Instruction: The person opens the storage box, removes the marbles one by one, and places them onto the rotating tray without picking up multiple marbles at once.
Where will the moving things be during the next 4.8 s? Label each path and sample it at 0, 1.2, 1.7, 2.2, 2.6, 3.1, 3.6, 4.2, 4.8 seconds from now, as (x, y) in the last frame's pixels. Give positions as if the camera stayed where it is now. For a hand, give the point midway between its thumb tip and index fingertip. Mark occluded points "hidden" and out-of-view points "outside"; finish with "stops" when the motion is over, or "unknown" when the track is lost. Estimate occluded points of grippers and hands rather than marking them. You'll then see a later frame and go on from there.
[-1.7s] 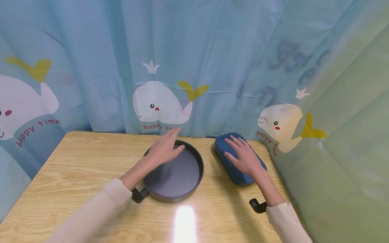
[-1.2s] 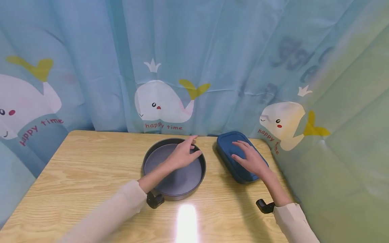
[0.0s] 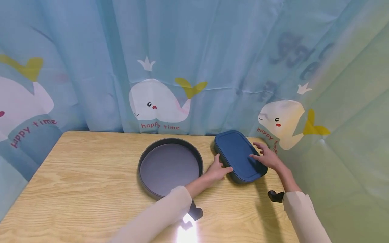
blue storage box with hinged lid: (239, 157) (240, 159) (239, 160) (238, 160) (236, 161) (235, 165) (234, 171) (232, 177) (231, 179)
left hand: (225, 161) (226, 161) (224, 160) (223, 159) (220, 160) (217, 165) (214, 172) (211, 178) (210, 179)
right hand: (252, 149) (250, 155) (251, 158) (251, 158) (249, 160) (248, 164) (247, 169) (246, 175) (244, 178)

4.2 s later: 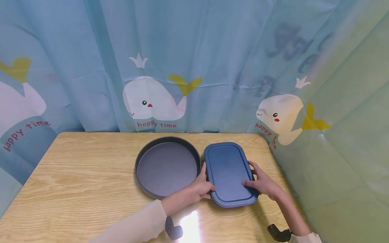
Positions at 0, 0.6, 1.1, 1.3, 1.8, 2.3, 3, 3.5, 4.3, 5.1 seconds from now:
left hand: (209, 177) (208, 178) (208, 176) (208, 176) (209, 179) (212, 189) stops
right hand: (244, 173) (242, 175) (242, 175) (242, 175) (242, 175) (242, 176) (233, 184) (228, 201) (227, 206) (230, 202)

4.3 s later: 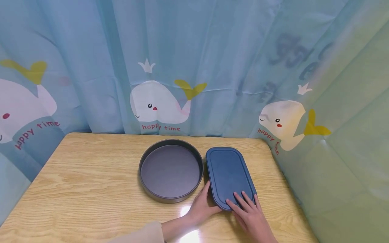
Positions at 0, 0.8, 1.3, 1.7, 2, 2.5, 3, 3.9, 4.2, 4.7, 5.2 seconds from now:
right hand: (229, 208) (232, 204) (243, 197) (253, 191) (268, 187) (284, 183) (288, 187) (289, 192) (289, 194) (288, 198) (286, 200)

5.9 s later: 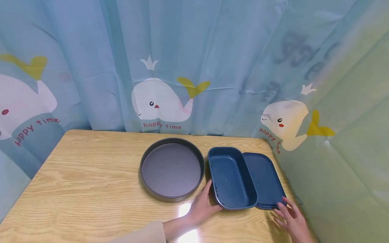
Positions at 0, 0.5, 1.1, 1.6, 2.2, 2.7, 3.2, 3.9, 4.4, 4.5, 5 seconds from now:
left hand: (217, 193) (217, 193) (215, 196) (207, 202) (177, 198) (161, 196) stops
right hand: (280, 200) (267, 189) (249, 182) (242, 176) (233, 172) (226, 165) (222, 163) (219, 162) (215, 163) stops

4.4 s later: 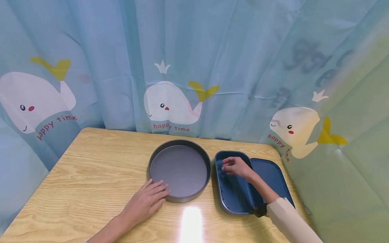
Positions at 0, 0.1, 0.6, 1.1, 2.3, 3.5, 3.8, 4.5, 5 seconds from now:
green glass marble: hidden hidden hidden hidden hidden (201, 149) (193, 150) (185, 156) (182, 157)
right hand: (222, 166) (222, 167) (220, 168) (220, 167) (221, 165) (203, 150) (194, 151) (182, 157) (181, 158)

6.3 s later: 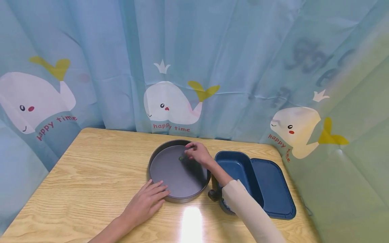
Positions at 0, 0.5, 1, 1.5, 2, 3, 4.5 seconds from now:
right hand: (185, 150) (203, 150) (219, 162) (220, 171) (219, 172) (220, 174) (188, 161)

